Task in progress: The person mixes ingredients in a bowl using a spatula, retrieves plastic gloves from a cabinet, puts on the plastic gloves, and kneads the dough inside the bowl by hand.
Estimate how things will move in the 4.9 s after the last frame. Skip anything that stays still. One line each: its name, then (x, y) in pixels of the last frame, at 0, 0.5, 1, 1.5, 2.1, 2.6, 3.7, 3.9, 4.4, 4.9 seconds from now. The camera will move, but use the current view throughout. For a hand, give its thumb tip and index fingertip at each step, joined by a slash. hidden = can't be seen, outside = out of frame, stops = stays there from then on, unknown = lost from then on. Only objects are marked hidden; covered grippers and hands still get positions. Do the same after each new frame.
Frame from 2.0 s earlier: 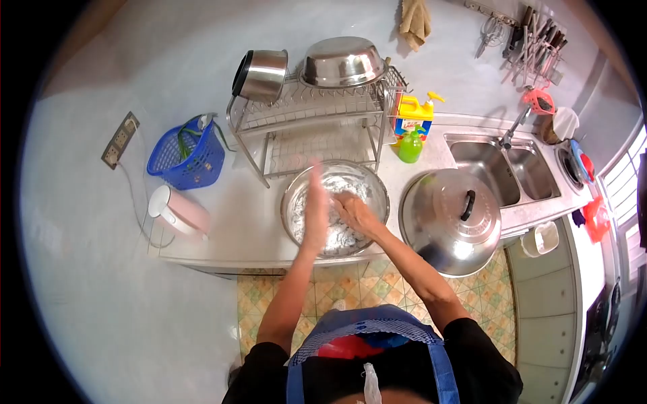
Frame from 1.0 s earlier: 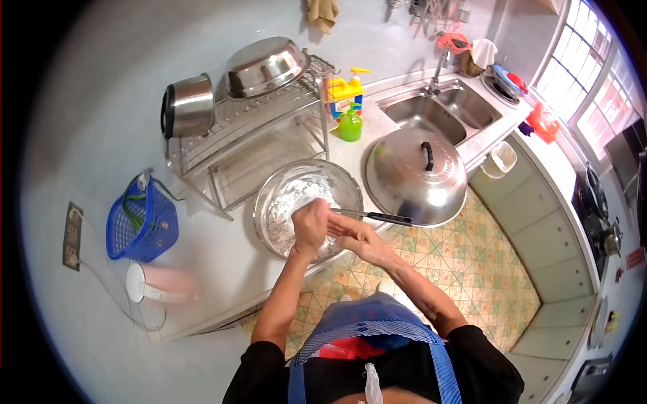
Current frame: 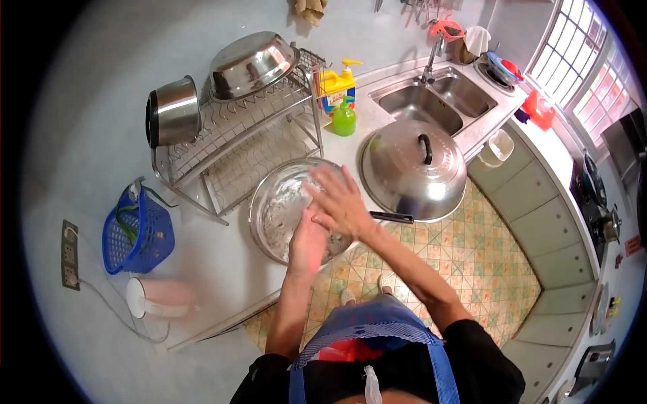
left hand: (304, 208)/(325, 189) (326, 207)/(325, 183) (467, 251)/(476, 229) (549, 317)/(559, 311) (470, 292)/(468, 286) (516, 336)/(515, 337) outside unknown
right hand: (313, 220)/(306, 185) (378, 240)/(363, 209) (526, 264)/(505, 245) (522, 309)/(526, 303) (511, 400)/(509, 401) (410, 398)/(407, 398) outside outside unknown

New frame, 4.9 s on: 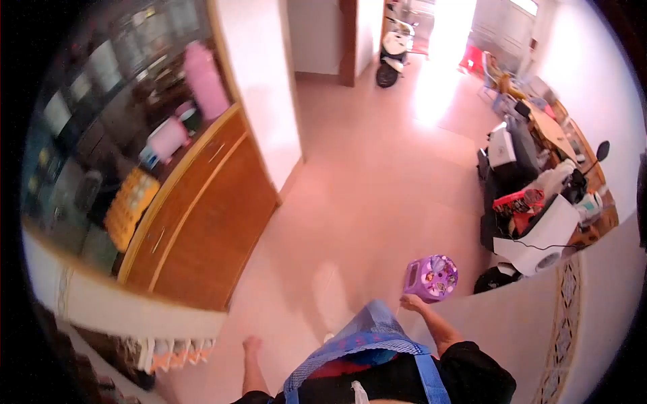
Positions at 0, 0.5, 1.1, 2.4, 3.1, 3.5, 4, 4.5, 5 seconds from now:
light wooden cabinet door: hidden hidden hidden (177, 178) (177, 178) (177, 178) (177, 178) (176, 177) (200, 167)
left hand: (259, 341)/(258, 343) (298, 231)/(298, 234) (305, 134)/(305, 136) (296, 96)/(298, 97) (269, 88)/(270, 87) (250, 95)/(249, 94) (234, 92)/(234, 93) (225, 99)/(224, 102) (200, 131)/(199, 135)
right hand: (397, 305)/(397, 303) (416, 221)/(416, 226) (388, 148)/(388, 150) (297, 79)/(299, 80) (201, 99)/(202, 100) (194, 102)/(191, 103) (171, 141)/(169, 142) (168, 156)/(168, 161) (210, 136)/(211, 141)

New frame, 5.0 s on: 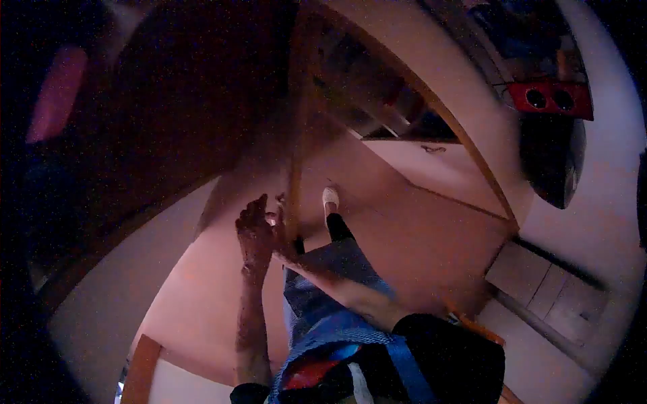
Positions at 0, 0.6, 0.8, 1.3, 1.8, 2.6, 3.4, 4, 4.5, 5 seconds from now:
light wooden cabinet door: (297, 146) (275, 123) (274, 118) (267, 103) stops
red and white glove box: (402, 101) (402, 101) (402, 101) (402, 101) (408, 101) (411, 96) (399, 91) (418, 110) (424, 102) (424, 102)
clear plastic glove: hidden hidden hidden hidden hidden (437, 87) (352, 174) (353, 160) (345, 168) (381, 164)
clear plastic glove: hidden hidden hidden hidden hidden hidden hidden hidden (443, 101) (397, 173)
left hand: (267, 218)/(263, 200) (232, 198)/(221, 192) (237, 198)/(226, 194) (231, 203)/(220, 200) (245, 209)/(235, 206) (307, 214)/(300, 207) (341, 172)/(337, 162) (342, 160)/(333, 146) (332, 168)/(322, 153) (386, 166)/(367, 143)
right hand: (270, 227)/(267, 214) (384, 163)/(388, 156) (424, 113)/(428, 109) (433, 84)/(437, 81) (431, 97)/(435, 93) (438, 87)/(442, 84) (400, 140)/(399, 133) (442, 98)/(444, 94) (448, 100)/(451, 96) (411, 165)/(410, 157)

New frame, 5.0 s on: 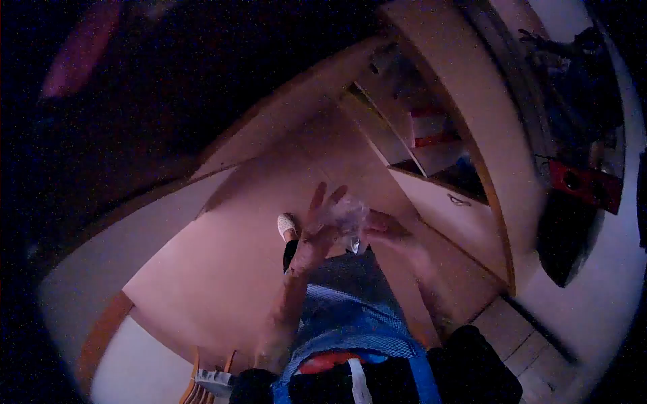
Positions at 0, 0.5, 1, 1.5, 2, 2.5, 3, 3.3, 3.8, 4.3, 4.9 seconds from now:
light wooden cabinet door: (283, 109) (283, 109) (283, 109) (292, 118) (370, 126) (381, 121) (381, 121) (381, 121) hidden hidden hidden
clear plastic glove: (329, 217) (257, 301) (224, 305) hidden hidden hidden hidden hidden hidden (149, 338) (86, 269)
clear plastic glove: (354, 224) (337, 241) (281, 248) (391, 234) (431, 278) (441, 253) (246, 360) (200, 386) (168, 372) (128, 331) (72, 252)
left hand: (333, 222)/(319, 188) (230, 320)/(208, 252) (215, 332)/(195, 260) (216, 261)/(215, 219) (421, 223)/(420, 194) (445, 235)/(444, 205) (275, 366)/(256, 343) (220, 384)/(204, 365) (179, 375)/(170, 360) (147, 341)/(142, 335) (76, 260)/(76, 245)
right hand: (373, 217)/(374, 207) (393, 260)/(385, 252) (310, 256)/(297, 248) (421, 275)/(410, 274) (434, 281)/(429, 277) (448, 257)/(443, 253) (249, 366)/(256, 367) (188, 384)/(193, 383) (155, 377)/(160, 377) (116, 321)/(125, 325) (61, 239)/(70, 251)

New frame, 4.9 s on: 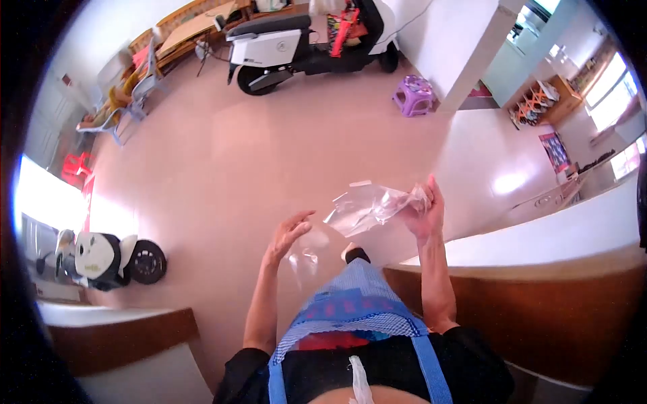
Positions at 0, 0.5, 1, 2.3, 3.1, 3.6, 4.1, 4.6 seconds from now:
clear plastic glove: (306, 255) (393, 114) (456, 71) (515, 62) (501, 52) (485, 25) stops
clear plastic glove: (372, 207) (437, 108) (485, 94) (524, 68) (509, 49) (493, 30) (487, 26) hidden
left hand: (312, 227)/(308, 210) (408, 102)/(416, 112) (472, 72)/(473, 78) (518, 60)/(518, 61) (498, 48)/(495, 49) (492, 30)/(489, 27) (479, 21)/(480, 22) (483, 20)/(485, 21)
right hand: (433, 175)/(432, 202) (472, 106)/(471, 118) (511, 98)/(508, 102) (537, 74)/(532, 72) (512, 49)/(511, 49) (490, 28)/(491, 30) stops

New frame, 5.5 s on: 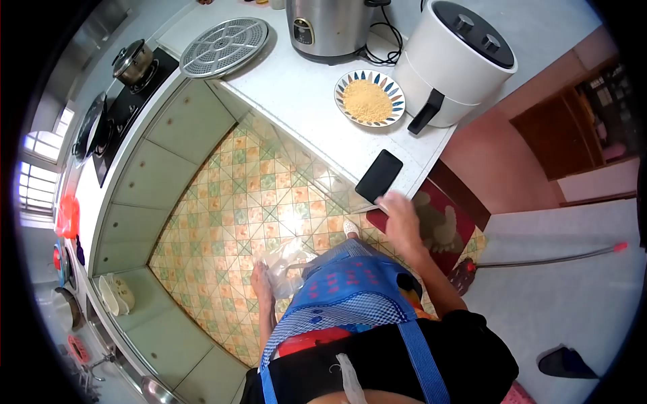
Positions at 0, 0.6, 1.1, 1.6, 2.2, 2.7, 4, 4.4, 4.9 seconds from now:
clear plastic glove: (285, 265) (294, 263) (322, 249) (347, 187) (361, 193) (363, 191) (291, 257) (293, 253) (342, 190)
left hand: (259, 261)/(269, 264) (266, 244)/(282, 258) (320, 224)/(324, 212) (389, 185)/(377, 186) (407, 190)/(386, 169) (407, 186)/(389, 172) (331, 241)/(317, 231) (335, 238)/(324, 228) (394, 198)/(376, 177)
right hand: (388, 217)/(374, 203) (415, 210)/(412, 199) (424, 212)/(423, 204) (431, 203)/(431, 195) (431, 198)/(431, 186) stops

